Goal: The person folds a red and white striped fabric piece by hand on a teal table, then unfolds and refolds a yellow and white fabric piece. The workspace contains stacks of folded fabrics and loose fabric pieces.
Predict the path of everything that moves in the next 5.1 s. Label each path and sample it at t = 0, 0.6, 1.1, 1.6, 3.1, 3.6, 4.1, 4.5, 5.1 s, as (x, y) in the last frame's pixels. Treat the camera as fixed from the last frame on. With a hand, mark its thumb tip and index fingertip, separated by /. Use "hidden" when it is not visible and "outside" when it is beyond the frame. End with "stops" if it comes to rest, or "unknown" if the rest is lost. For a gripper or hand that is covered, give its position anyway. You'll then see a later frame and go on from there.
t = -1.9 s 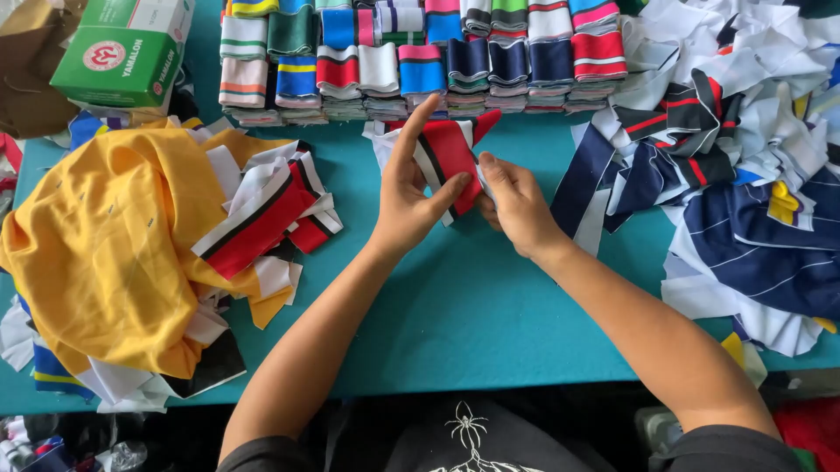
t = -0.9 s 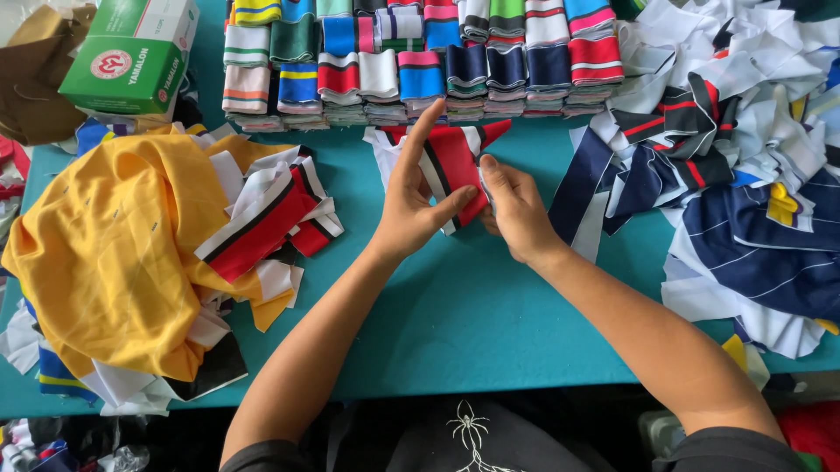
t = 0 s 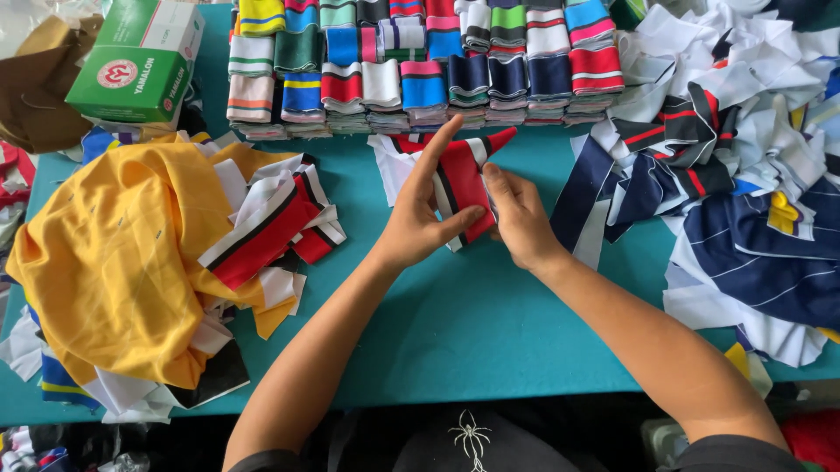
small white thread snips: (490, 199) (489, 200) (491, 199) (491, 199) (505, 163) (495, 160) (500, 159) (496, 157) (507, 152)
left hand: (482, 205)/(449, 113) (479, 205)/(448, 114) (484, 210)/(454, 115) (487, 214)/(457, 120) (445, 175)/(410, 195) (436, 155)/(440, 154) (450, 178)/(456, 136) (464, 183)/(472, 144) (456, 176)/(468, 147)
right hand: (487, 166)/(481, 200) (485, 166)/(483, 208) (487, 162)/(480, 202) (483, 158)/(483, 201) (488, 181)/(498, 164) (470, 161)/(472, 156) (473, 159)/(475, 155) (473, 158)/(474, 153) (480, 158)/(480, 145)

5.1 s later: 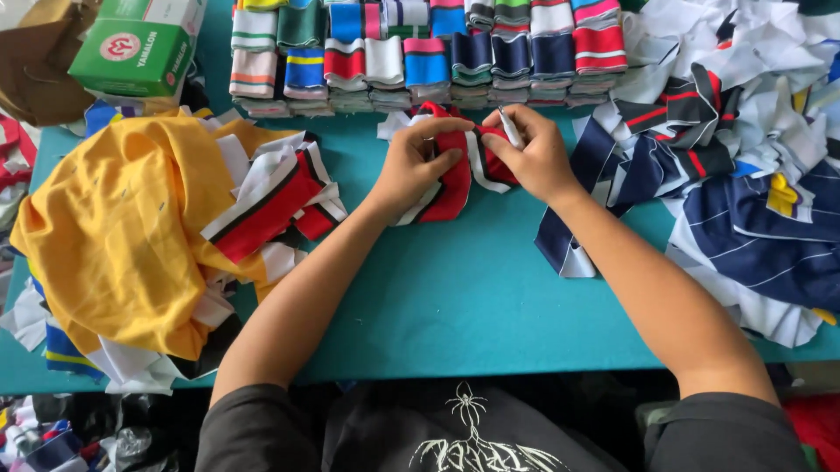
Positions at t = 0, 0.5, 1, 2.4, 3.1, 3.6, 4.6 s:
red, white and black striped fabric strip: (459, 160) (450, 146) (455, 143) (468, 135) (477, 135) (481, 142) (476, 148)
small white thread snips: (511, 130) (505, 137) (490, 160) (500, 164) (506, 163) (508, 165) (520, 129)
left hand: (459, 152)/(472, 122) (453, 131)/(456, 90) (469, 140)/(469, 85) (486, 151)/(465, 82) (496, 161)/(474, 83) (497, 167)/(481, 90) (473, 141)/(451, 84)
right hand: (484, 135)/(484, 122) (492, 135)/(480, 142) (495, 140)/(476, 162) (498, 139)/(499, 169) (504, 138)/(493, 164) (510, 134)/(498, 164) (495, 120)/(499, 115)

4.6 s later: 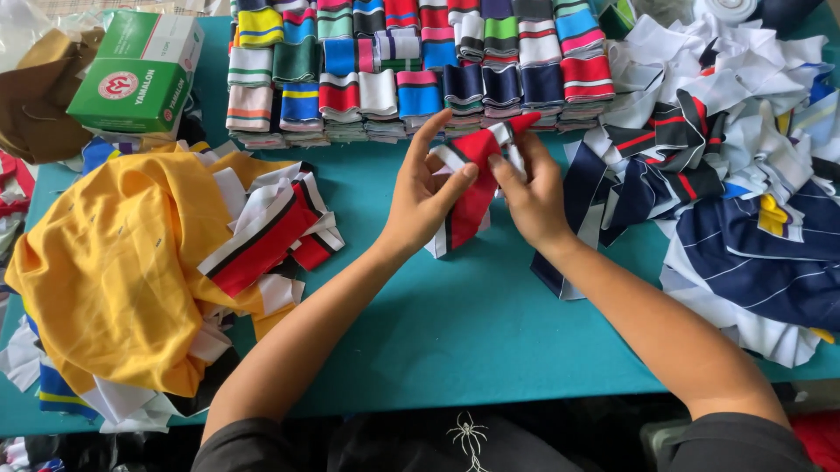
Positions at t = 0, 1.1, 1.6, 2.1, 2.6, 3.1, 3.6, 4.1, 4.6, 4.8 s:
red, white and black striped fabric strip: (472, 177) (437, 171) (451, 150) (511, 136) (435, 156) (400, 166) (414, 185) (432, 155) (447, 171) (450, 178)
small white thread snips: (514, 157) (520, 154) (527, 147) (590, 112) (527, 174) (530, 213) (627, 141) (509, 179) (560, 148) (499, 164)
navy and white fabric strip: (581, 216) (581, 216) (581, 216) (581, 216) (581, 216) (564, 257) (623, 198) (609, 200) stops
left hand: (469, 171)/(446, 116) (429, 149)/(421, 81) (437, 154)/(426, 72) (464, 228)/(466, 199) (419, 138)/(427, 173) (395, 121)/(385, 156) (422, 160)/(428, 162) (432, 187)/(435, 138) (453, 210)/(459, 164) (470, 221)/(471, 174)
right hand: (490, 149)/(494, 144) (490, 161)/(492, 116) (492, 162)/(484, 126) (552, 109)/(570, 121) (498, 200)/(495, 172) (533, 257)/(539, 238) (643, 161)/(643, 167) (476, 229)/(495, 217) (530, 175)/(535, 137) (458, 193)/(473, 181)

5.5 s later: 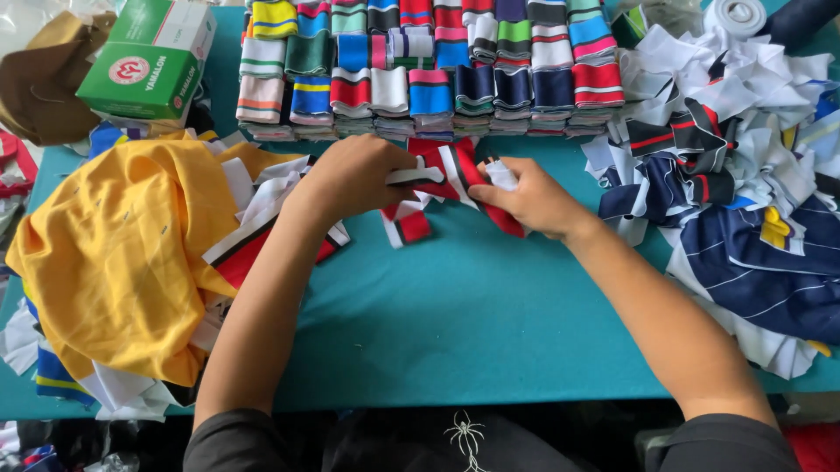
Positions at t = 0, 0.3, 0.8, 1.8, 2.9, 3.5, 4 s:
small white thread snips: (499, 173) (495, 177) (504, 203) (513, 167) (522, 163) stops
left hand: (412, 200)/(419, 181) (458, 205)/(447, 201) (436, 133)/(431, 151) (472, 170)/(469, 177) (462, 159)/(455, 162) (459, 168)/(445, 147) (453, 166)/(397, 98)
right hand: (469, 192)/(477, 189) (459, 215)/(467, 194) (483, 234)/(472, 218) (488, 192)/(492, 185) (490, 178)/(485, 164) (486, 171)/(492, 157) (507, 168)/(515, 150)

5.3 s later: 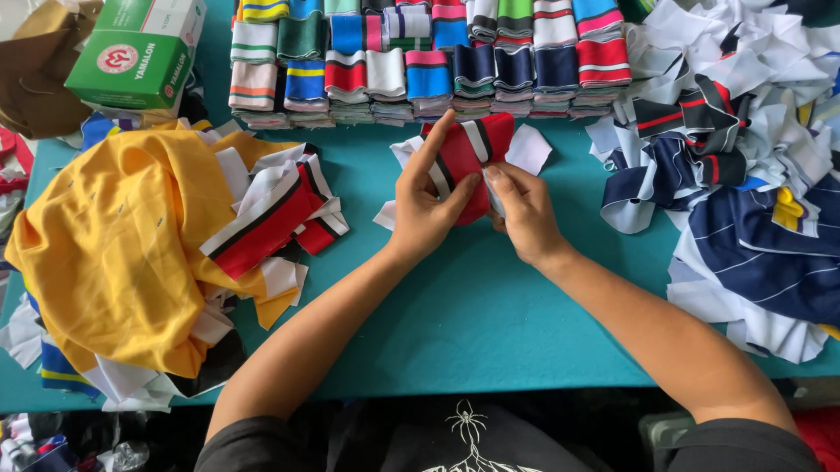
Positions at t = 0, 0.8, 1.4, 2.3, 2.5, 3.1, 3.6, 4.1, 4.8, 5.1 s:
red, white and black striped fabric strip: (465, 157) (467, 159) (468, 167) (472, 170) (471, 167) (476, 173) (477, 174) (479, 175) (470, 169) (466, 181)
small white thread snips: (493, 191) (495, 191) (500, 190) (503, 193) (503, 194) (506, 190) (505, 188) (509, 186) (546, 144) (539, 145)
left hand: (477, 174)/(445, 110) (484, 180)/(454, 112) (492, 189)/(466, 116) (493, 197)/(471, 118) (491, 194)/(467, 114) (501, 210)/(483, 125) (491, 201)/(475, 118) (495, 209)/(481, 120) (481, 186)/(463, 104) (465, 156)/(478, 130)
right hand: (493, 172)/(477, 188) (494, 167)/(487, 196) (501, 163)/(494, 190) (499, 164)/(493, 196) (502, 164)/(495, 198) (504, 160)/(500, 198) (501, 160)/(494, 193) (507, 158)/(499, 189) (513, 130)/(512, 115) (503, 147)/(506, 158)

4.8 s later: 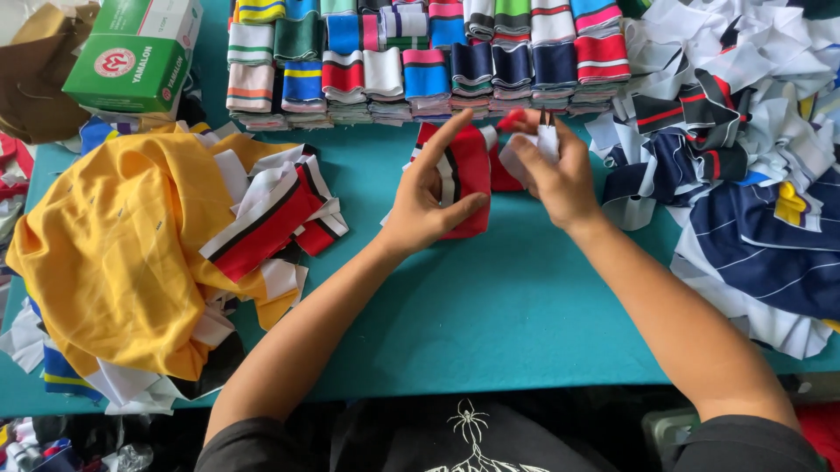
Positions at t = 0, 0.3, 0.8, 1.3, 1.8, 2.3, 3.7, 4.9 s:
red, white and black striped fabric strip: (470, 168) (467, 180) (468, 168) (473, 172) (459, 143) (442, 152) (456, 165) (458, 152)
small white thread snips: (546, 142) (539, 144) (529, 151) (527, 147) (542, 159) (501, 151) (488, 174) (491, 179)
left hand: (482, 186)/(463, 104) (465, 156)/(477, 129) (473, 177)/(458, 100) (481, 182)/(482, 123) (433, 136)/(452, 102) (434, 137)/(436, 94) (445, 147)/(434, 91) (472, 160)/(440, 93)
right hand: (513, 128)/(512, 114) (503, 145)/(507, 156) (499, 159)/(510, 169) (485, 153)/(485, 134) (517, 182)/(522, 181) (482, 170)/(485, 138) (491, 158)/(472, 188) (491, 157)/(482, 179)

